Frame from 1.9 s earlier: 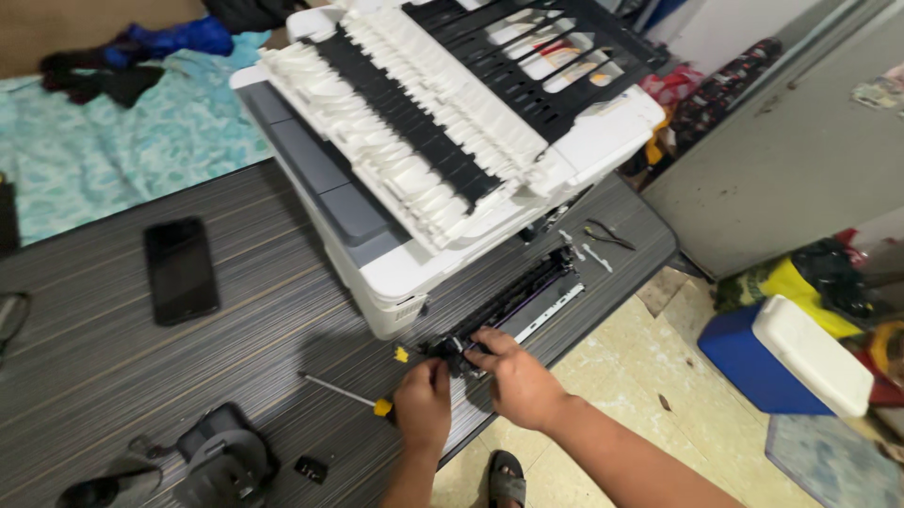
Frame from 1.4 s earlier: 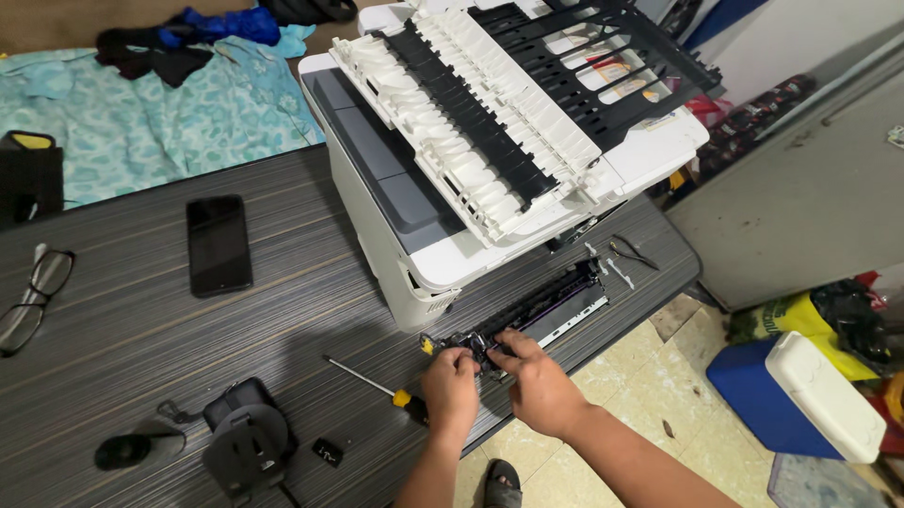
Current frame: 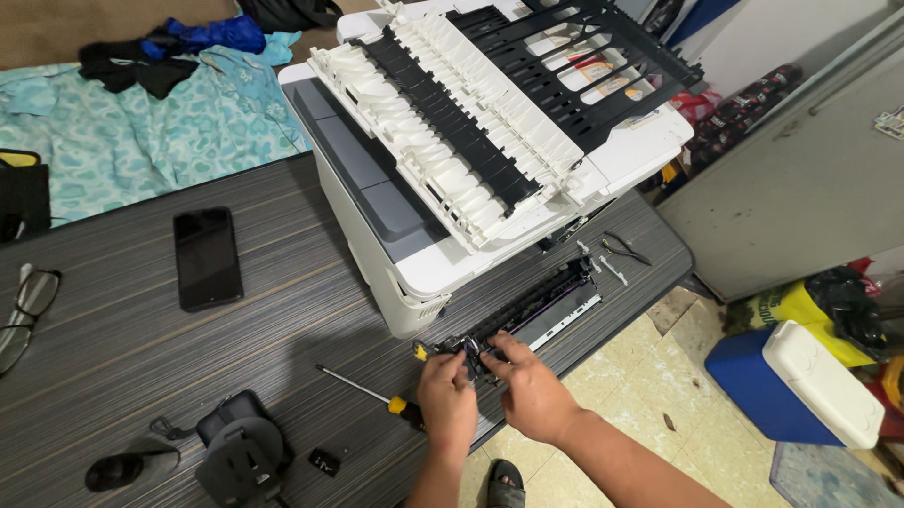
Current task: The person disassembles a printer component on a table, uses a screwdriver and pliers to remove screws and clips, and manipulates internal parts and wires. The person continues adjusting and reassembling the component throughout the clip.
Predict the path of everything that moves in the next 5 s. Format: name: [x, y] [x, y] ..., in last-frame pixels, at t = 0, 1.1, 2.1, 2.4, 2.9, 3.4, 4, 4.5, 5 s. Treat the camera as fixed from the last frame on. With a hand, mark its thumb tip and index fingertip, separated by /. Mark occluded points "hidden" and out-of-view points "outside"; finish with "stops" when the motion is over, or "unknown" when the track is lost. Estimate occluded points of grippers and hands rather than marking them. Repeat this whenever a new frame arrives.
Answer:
light gray plastic lever: [588, 255] [588, 255] [588, 255] [588, 255] [588, 255] [588, 255] [588, 255] [592, 254] [606, 253]
light gray plastic lever: [613, 270] [613, 270] [613, 270] [613, 270] [613, 270] [626, 265] [638, 257] [658, 248] [682, 237]
left hand: [460, 364]/[462, 354] [460, 353]/[450, 351] [473, 386]/[471, 374] [500, 391]/[494, 376] [527, 366]/[510, 369] [580, 365]/[562, 362] [596, 352]/[583, 341] [590, 366]/[575, 355] [613, 305]/[598, 295]
right hand: [514, 396]/[485, 355] [514, 396]/[485, 355] [558, 387]/[540, 354] [608, 341]/[602, 321] [591, 326]/[587, 313] [618, 279]/[619, 272] [609, 268]/[605, 264] [599, 268]/[601, 271] [621, 260]/[623, 266]

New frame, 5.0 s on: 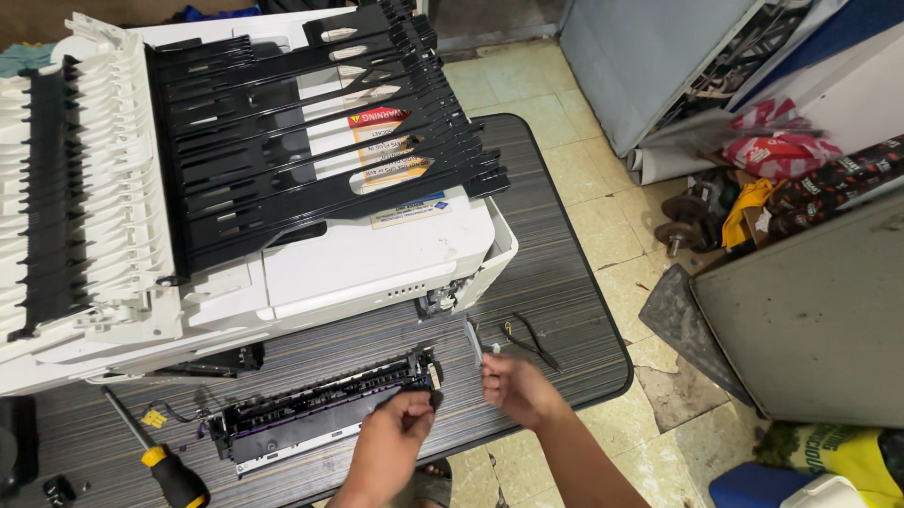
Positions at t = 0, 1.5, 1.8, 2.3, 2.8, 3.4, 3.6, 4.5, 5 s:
light gray plastic lever: [473, 343] [436, 396] [431, 389] [430, 385] [428, 372] [430, 384] [430, 384] hidden hidden
small metal spring: hidden [470, 340] [470, 340] [470, 340] [470, 340] [470, 340] [470, 340] [305, 452] outside
left hand: [430, 418]/[427, 397] [395, 420]/[389, 368] [397, 421]/[391, 369] [427, 387]/[390, 369] [426, 384]/[393, 371] [425, 382]/[391, 368] [425, 387]/[388, 368] [306, 423]/[320, 409] [161, 492]/[165, 475]
right hand: [488, 356]/[490, 364] [440, 404]/[440, 401] [435, 386]/[434, 383] [431, 375]/[446, 345] [432, 372]/[432, 343] [454, 358]/[457, 333] [481, 353]/[483, 342] [312, 442]/[318, 429] outside

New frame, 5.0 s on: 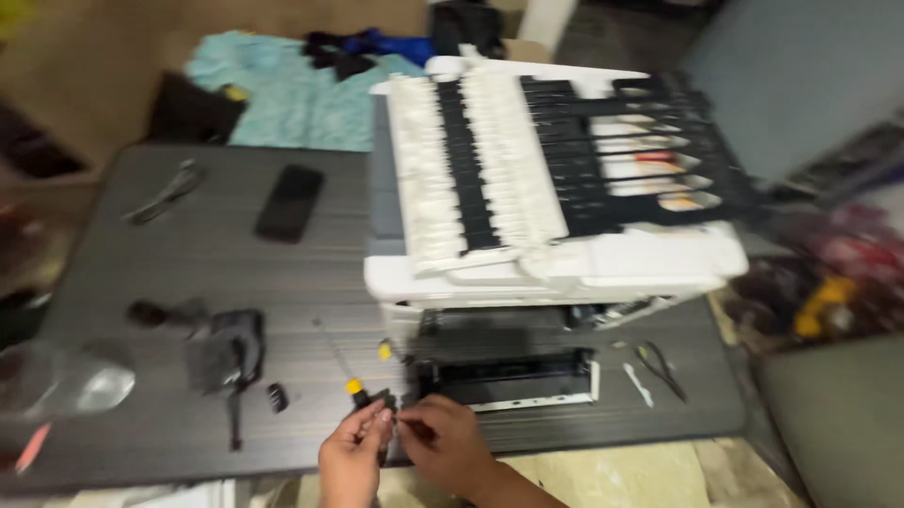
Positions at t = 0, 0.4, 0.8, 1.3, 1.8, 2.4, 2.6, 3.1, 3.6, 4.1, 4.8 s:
dark-handled pliers: [658, 368] [666, 375] [644, 380] [682, 394] [649, 403] [646, 389] [652, 393] [640, 393] [635, 396] [634, 397] [624, 401]
small metal spring: [394, 416] [546, 394] [647, 379] [707, 378] [660, 360] [659, 360] [664, 363] [662, 364] [663, 364] [664, 364] [656, 372]
left hand: [388, 414]/[385, 402] [568, 395]/[561, 382] [650, 386]/[643, 369] [710, 385]/[704, 377] [658, 364]/[648, 347] [658, 370]/[654, 356] [654, 370]/[652, 357] [644, 360]/[641, 355] [652, 370]/[653, 363] [655, 374]/[653, 364] [647, 378]/[645, 369]
right hand: [405, 427]/[407, 418] [674, 383]/[682, 374] [672, 389]/[677, 383] [728, 375]/[719, 368] [704, 400]/[673, 365] [683, 414]/[712, 429] [696, 412]/[721, 426] [687, 419]/[700, 397] [683, 435]/[667, 416] [685, 434]/[665, 414] [673, 445]/[654, 428]

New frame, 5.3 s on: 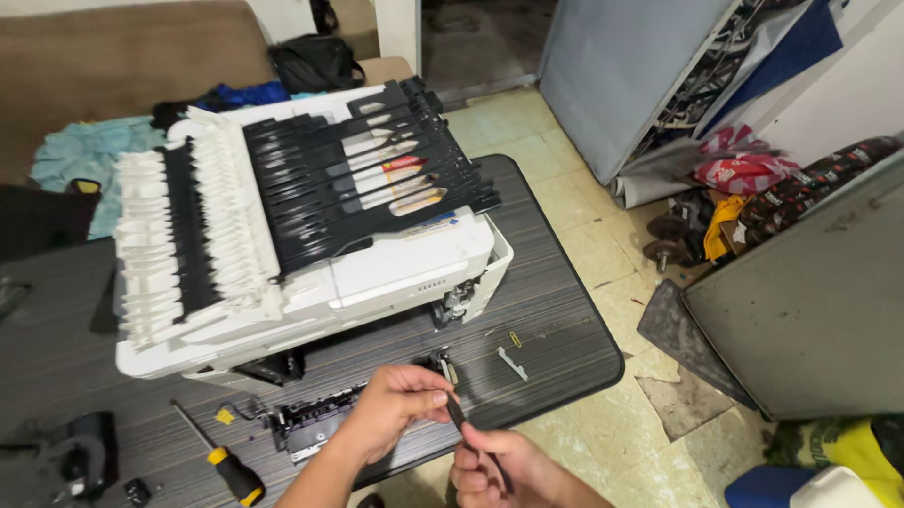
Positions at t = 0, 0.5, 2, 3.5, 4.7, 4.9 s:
dark-handled pliers: [472, 436] [471, 389] [452, 375] [521, 337] [468, 365] [473, 369]
small metal spring: [449, 394] [455, 355] [431, 359] hidden hidden [434, 400]
thin yellow wire loop: [514, 339] [514, 339] [514, 339] [514, 339] [442, 390] [440, 386]
left hand: [440, 395]/[449, 388] [439, 388]/[409, 360] [438, 378]/[421, 366] [493, 350]/[492, 337] [433, 405]/[437, 404] [444, 399]/[445, 399]
right hand: [467, 425]/[473, 461] [470, 382]/[471, 406] [447, 387]/[462, 408] [524, 352]/[524, 350] [454, 386]/[453, 382] [453, 380]/[447, 384]

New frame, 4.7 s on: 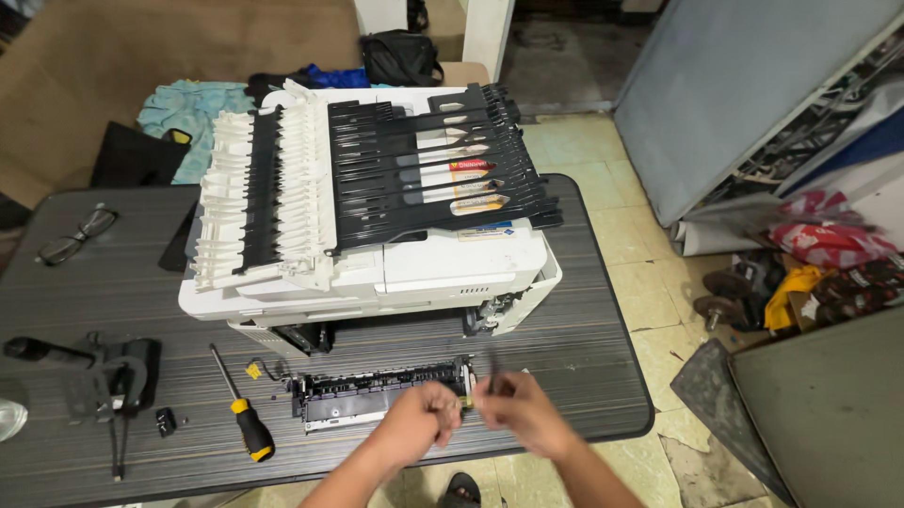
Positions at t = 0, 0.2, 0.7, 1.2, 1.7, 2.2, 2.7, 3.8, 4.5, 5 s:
dark-handled pliers: [496, 384] [499, 390] [483, 398] [479, 411] [494, 404] [491, 400] [505, 404] [518, 406] [563, 390] [546, 389]
small metal spring: hidden [455, 410] [446, 406] [437, 401] [436, 391] [433, 389] [450, 391] [471, 406] [472, 412] [407, 428]
thin yellow wire loop: [465, 402] [464, 398] [458, 413] [460, 409] [463, 396] [462, 384] [479, 395] [493, 399] [493, 409] [426, 417]
left hand: [453, 416]/[457, 416] [464, 413]/[465, 413] [446, 408]/[444, 412] [445, 402]/[444, 405] [445, 391]/[445, 399] [443, 386]/[444, 392] [460, 389]/[460, 399] [483, 406]/[486, 412] [483, 411]/[483, 417] [416, 420]/[418, 418]
right hand: [477, 402]/[477, 398] [477, 396]/[471, 398] [470, 430]/[477, 431] [469, 435]/[476, 440] [474, 418]/[473, 415] [479, 403]/[485, 412] [487, 414]/[489, 412] [499, 399]/[496, 398] [537, 398]/[542, 401] [543, 396]/[548, 392]

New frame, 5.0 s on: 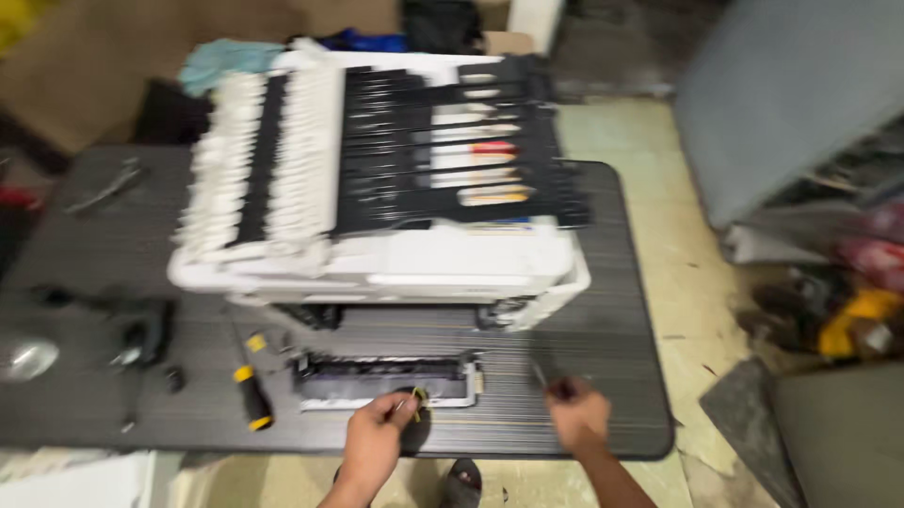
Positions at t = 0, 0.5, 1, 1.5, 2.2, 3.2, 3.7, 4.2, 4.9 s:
dark-handled pliers: [551, 384] [337, 367] [269, 382] hidden hidden [307, 339] [300, 343] [332, 378] [309, 373]
small metal spring: [400, 406] [284, 381] hidden hidden hidden [285, 395] hidden hidden [239, 398]
thin yellow wire loop: [420, 399] [300, 373] [274, 390] [280, 389] hidden [290, 383] [288, 395] [265, 390] [265, 379]
left hand: [410, 400]/[412, 398] [291, 379]/[304, 378] [276, 399]/[286, 401] [293, 393]/[307, 391] [296, 400]/[302, 395] [282, 397]/[287, 398] [283, 399]/[289, 399] [254, 398]/[265, 397] [234, 421]/[259, 397]
right hand: [547, 390]/[553, 387] [330, 400]/[336, 391] [280, 392]/[274, 386] [261, 394]/[260, 391] [277, 400]/[274, 397] [293, 378]/[308, 350] [289, 374]/[308, 358] [299, 393]/[315, 397] [275, 382]/[282, 382]

